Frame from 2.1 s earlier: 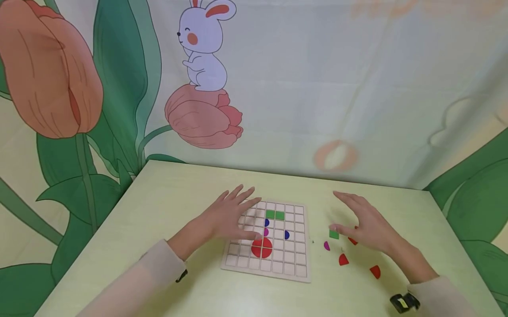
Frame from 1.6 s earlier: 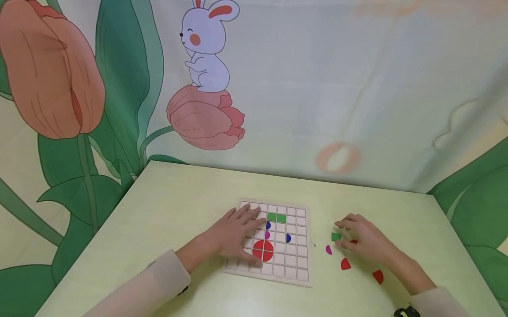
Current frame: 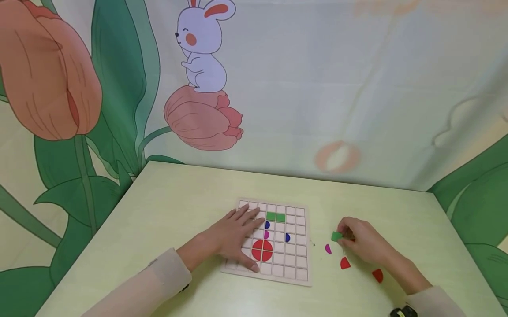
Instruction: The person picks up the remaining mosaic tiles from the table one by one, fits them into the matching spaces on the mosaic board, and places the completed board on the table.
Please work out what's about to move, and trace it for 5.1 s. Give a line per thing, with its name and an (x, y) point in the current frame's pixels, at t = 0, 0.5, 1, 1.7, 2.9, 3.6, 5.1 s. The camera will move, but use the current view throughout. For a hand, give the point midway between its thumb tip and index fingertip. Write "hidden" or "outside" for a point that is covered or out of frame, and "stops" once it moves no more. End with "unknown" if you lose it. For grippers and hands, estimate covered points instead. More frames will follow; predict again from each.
green square tile: (337, 236) (330, 230) (303, 217) (291, 217) stops
right hand: (331, 232) (327, 226) (303, 212) (290, 211) (289, 212) (320, 236) (323, 242)

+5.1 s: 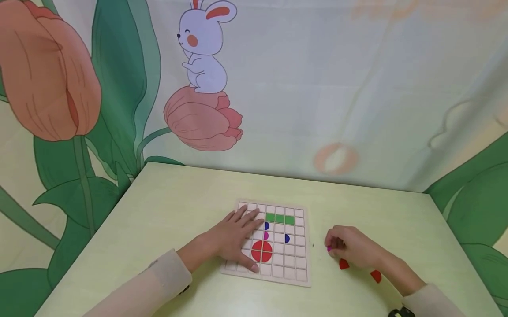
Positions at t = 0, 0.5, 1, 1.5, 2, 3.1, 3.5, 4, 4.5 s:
magenta semicircle tile: (329, 249) (329, 247) (330, 246) (330, 247) (328, 237) (298, 222) (291, 227) stops
right hand: (322, 243) (322, 242) (322, 242) (323, 241) (319, 236) (293, 218) (287, 219) stops

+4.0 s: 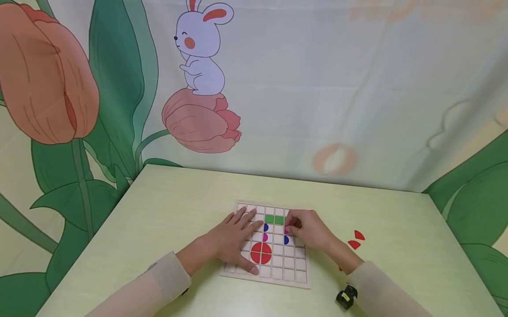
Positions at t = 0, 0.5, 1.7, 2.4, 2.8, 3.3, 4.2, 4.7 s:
red quarter-circle tile: (360, 235) (360, 235) hidden (359, 229) (330, 235) (330, 235) (325, 239) (316, 230)
right hand: (283, 223) (283, 223) (329, 215) (349, 226) (349, 222) (324, 227) (319, 234) (308, 226)

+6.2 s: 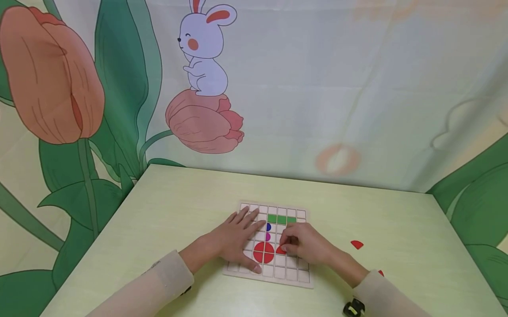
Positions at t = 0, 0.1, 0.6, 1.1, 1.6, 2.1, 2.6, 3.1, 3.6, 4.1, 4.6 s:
red quarter-circle tile: (357, 244) (357, 244) (357, 244) (357, 244) (357, 244) (356, 244) (353, 241) (325, 232) (296, 241) (291, 249) (292, 253)
right hand: (278, 242) (278, 242) (287, 234) (329, 226) (346, 237) (346, 239) (344, 236) (319, 226) (291, 233) (286, 239) (286, 242)

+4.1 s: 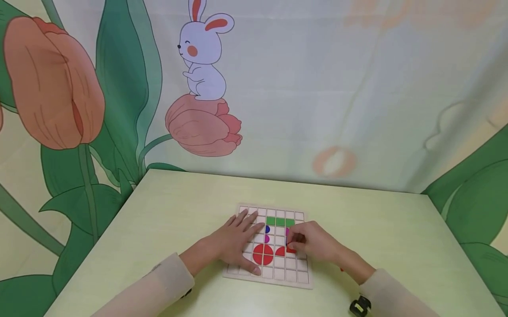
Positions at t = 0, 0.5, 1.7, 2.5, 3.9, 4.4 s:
red quarter-circle tile: (344, 265) (344, 265) (344, 265) (344, 265) (341, 252) (339, 249)
right hand: (286, 240) (285, 243) (305, 231) (336, 255) (334, 246) (330, 243)

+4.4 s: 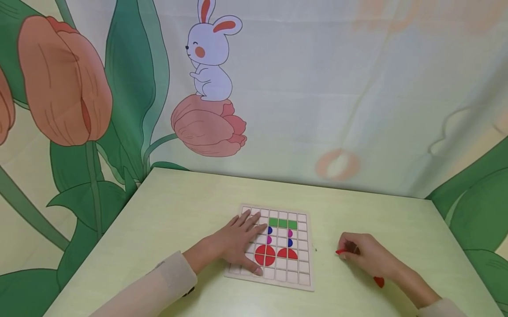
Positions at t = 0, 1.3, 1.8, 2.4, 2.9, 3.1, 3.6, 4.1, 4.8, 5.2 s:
red quarter-circle tile: (341, 252) (285, 257) (284, 262) stops
right hand: (332, 246) (281, 246) (279, 251) (279, 252) (280, 253) (278, 255) (279, 255) (304, 241) (349, 248) (365, 261)

